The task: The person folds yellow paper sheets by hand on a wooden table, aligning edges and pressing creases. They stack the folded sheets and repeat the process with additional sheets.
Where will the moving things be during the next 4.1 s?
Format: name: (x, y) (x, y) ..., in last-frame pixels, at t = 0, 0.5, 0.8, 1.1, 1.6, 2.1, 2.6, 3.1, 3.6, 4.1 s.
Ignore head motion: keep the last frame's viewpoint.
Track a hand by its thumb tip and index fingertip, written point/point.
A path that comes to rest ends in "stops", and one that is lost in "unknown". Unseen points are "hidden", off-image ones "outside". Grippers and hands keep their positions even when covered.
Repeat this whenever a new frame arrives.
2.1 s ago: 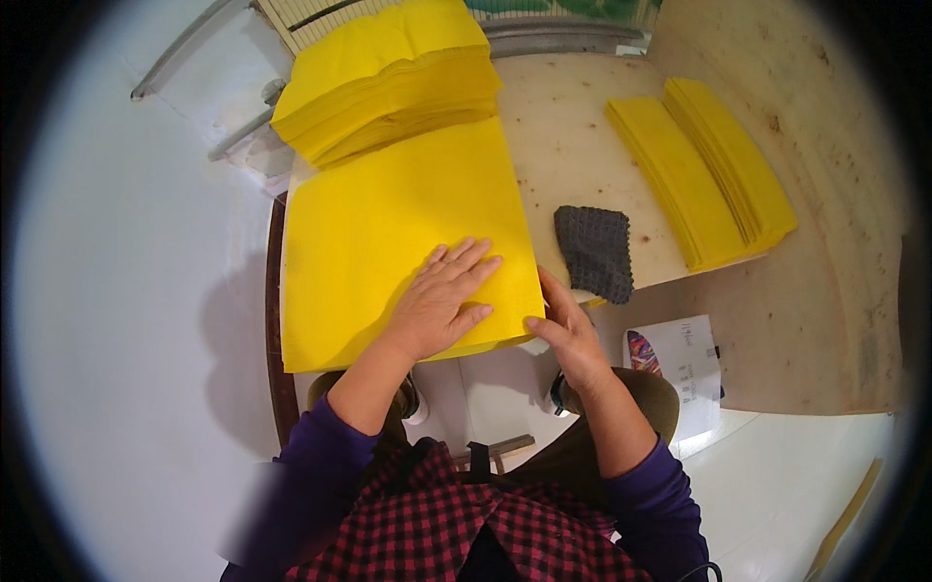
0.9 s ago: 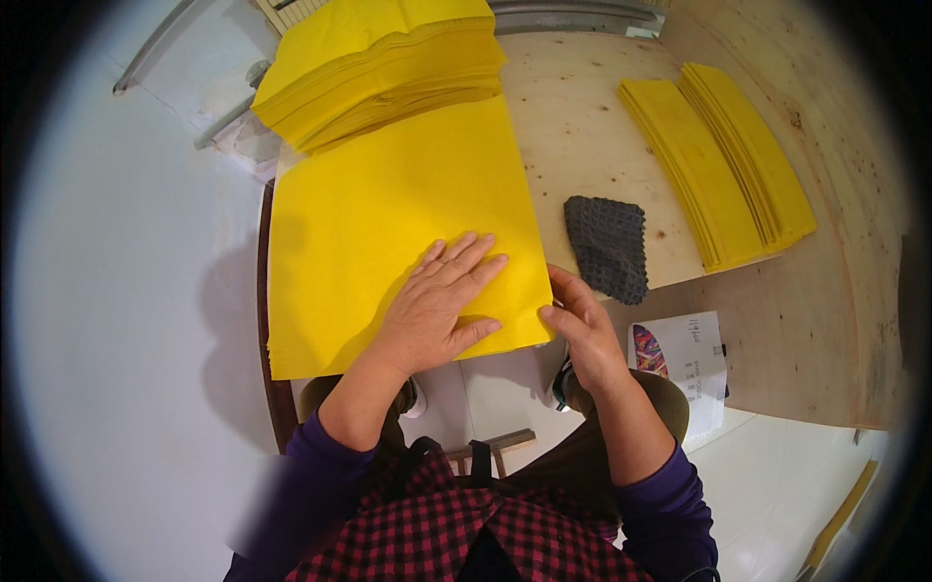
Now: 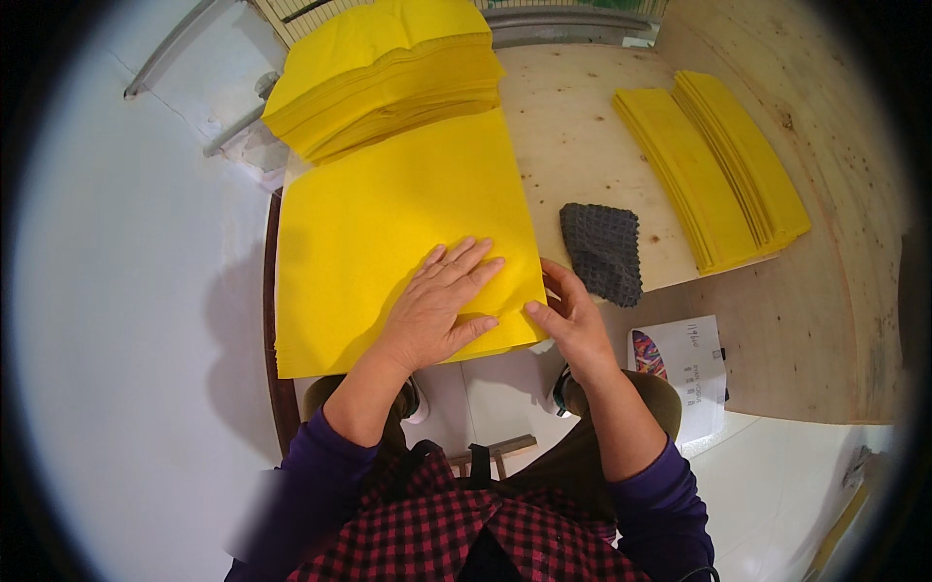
right hand: (525, 304)/(538, 264) (521, 306)/(549, 252) (518, 303)/(547, 248) (513, 296)/(541, 243) (544, 304)/(561, 268) (548, 300)/(557, 284) (547, 297)/(545, 302) (545, 302)/(541, 298) (532, 287)/(529, 280) (538, 317)/(536, 298)

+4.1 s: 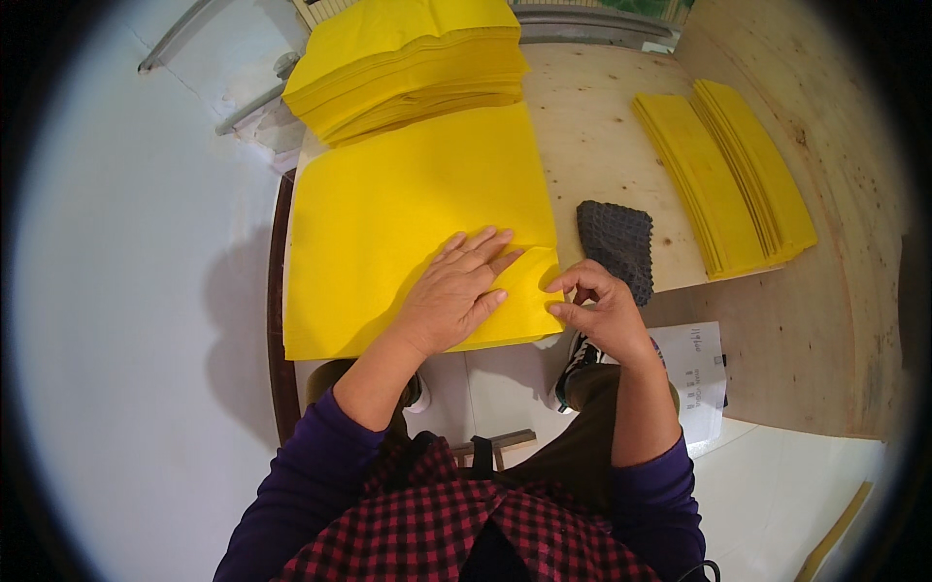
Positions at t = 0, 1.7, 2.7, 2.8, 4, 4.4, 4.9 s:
right hand: (552, 310)/(552, 291) (552, 291)/(557, 284) (538, 265)/(545, 269) (538, 264)/(544, 268) (588, 254)/(570, 266) (601, 246)/(569, 268) (608, 255)/(573, 286)

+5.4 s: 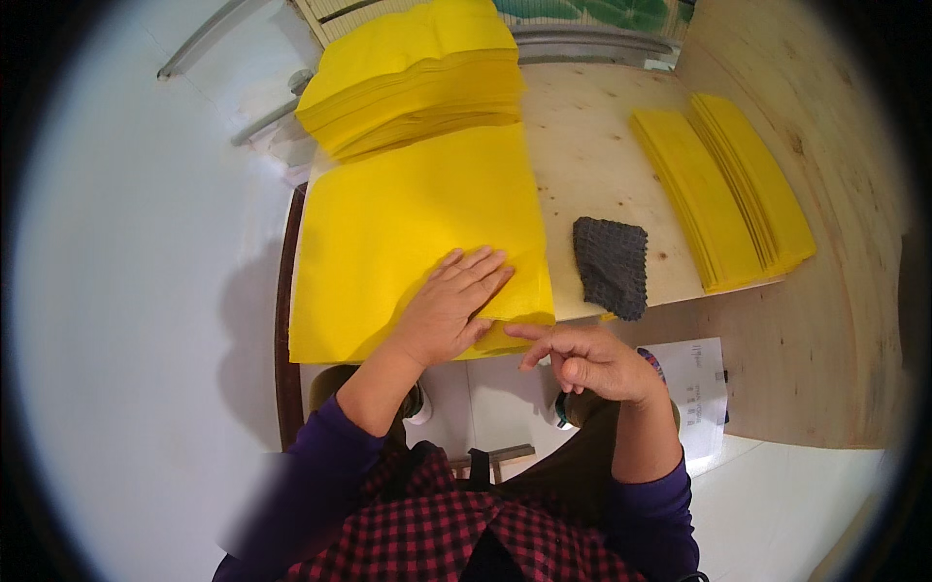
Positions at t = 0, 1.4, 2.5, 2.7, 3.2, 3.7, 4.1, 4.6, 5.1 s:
left hand: (488, 320)/(507, 268) (468, 298)/(481, 281) (495, 309)/(504, 275) (495, 305)/(503, 276) (487, 310)/(499, 279) (488, 308)/(499, 283) (481, 291)/(491, 260) (474, 294)/(498, 286) (472, 291)/(493, 282)
right hand: (561, 369)/(530, 365) (551, 327)/(547, 304) (552, 266)/(544, 291) (543, 278)/(537, 279) (545, 270)/(535, 245) (546, 268)/(539, 256) (529, 250)/(538, 251) (588, 265)/(594, 244) (608, 268)/(612, 257)

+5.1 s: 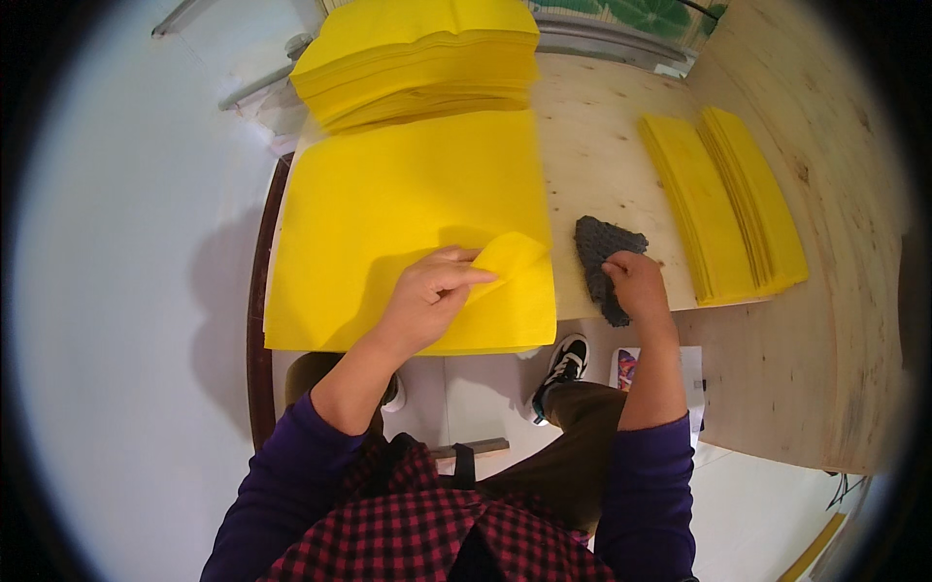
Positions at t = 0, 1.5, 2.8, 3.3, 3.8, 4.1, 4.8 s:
left hand: (466, 285)/(490, 277) (480, 312)/(493, 285) (485, 328)/(498, 293) (477, 310)/(484, 293) (481, 318)/(480, 299) (478, 310)/(470, 301) (482, 322)/(480, 304)
right hand: (603, 270)/(608, 259) (554, 280)/(559, 273) (532, 295)/(539, 291) (542, 297)/(529, 272) (548, 302)/(535, 267) (543, 326)/(544, 308) (540, 298)/(547, 295)

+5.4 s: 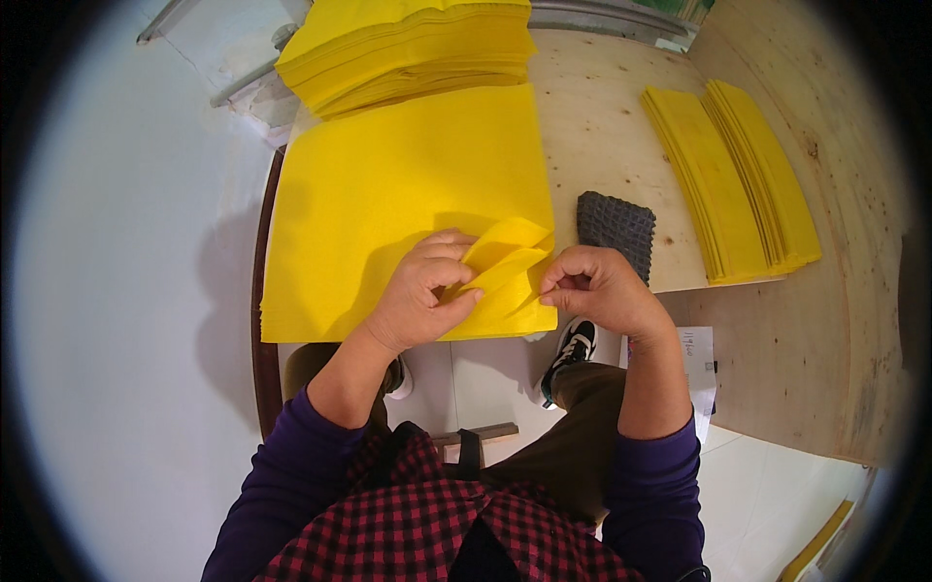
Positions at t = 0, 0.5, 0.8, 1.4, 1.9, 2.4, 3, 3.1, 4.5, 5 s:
left hand: (476, 293)/(467, 284) (484, 309)/(482, 287) (476, 292)/(468, 284) (480, 296)/(474, 284) (483, 303)/(481, 282) (475, 293)/(467, 283) (486, 306)/(482, 283) (489, 315)/(487, 284) (482, 298)/(481, 283) (483, 303)/(483, 282)
right hand: (544, 300)/(548, 292) (539, 279)/(544, 280) (556, 272)/(561, 261) (539, 290)/(546, 289) (536, 268)/(544, 265) (544, 309)/(546, 290) (536, 283)/(543, 285) (536, 280)/(542, 282) (547, 307)/(551, 293) (539, 292)/(545, 288)

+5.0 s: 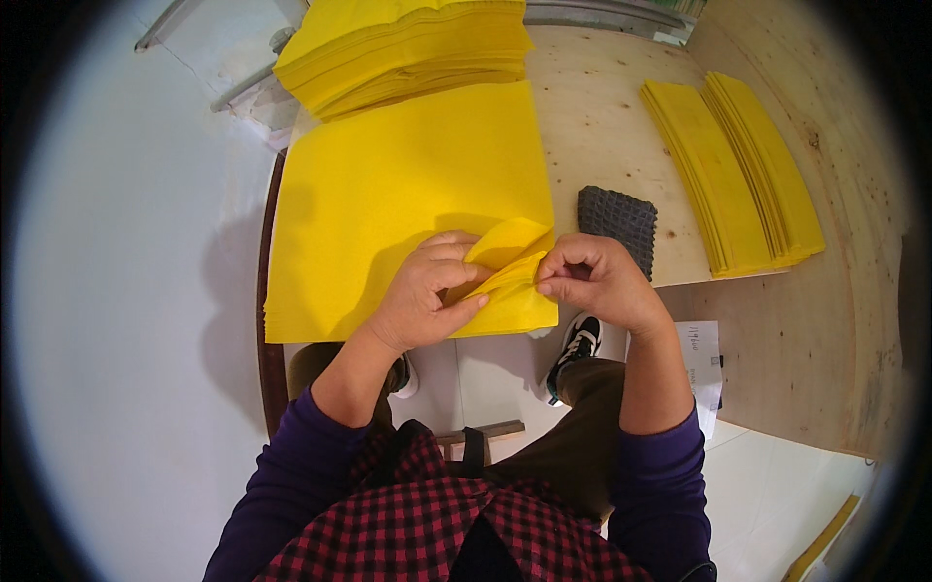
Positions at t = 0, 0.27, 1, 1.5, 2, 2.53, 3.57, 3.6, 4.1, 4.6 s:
left hand: (485, 299)/(484, 278) (486, 310)/(490, 279) (472, 297)/(473, 281) (478, 304)/(484, 281) (475, 296)/(467, 288) (475, 296)/(465, 287) (483, 320)/(497, 268) (483, 318)/(496, 267) (477, 299)/(479, 276) (477, 298)/(480, 273)
right hand: (540, 288)/(546, 284) (540, 284)/(546, 281) (552, 311)/(551, 291) (541, 288)/(546, 283) (553, 287)/(556, 270) (545, 297)/(546, 290) (533, 270)/(540, 267) (532, 270)/(539, 267) (555, 308)/(554, 287) (543, 299)/(549, 291)

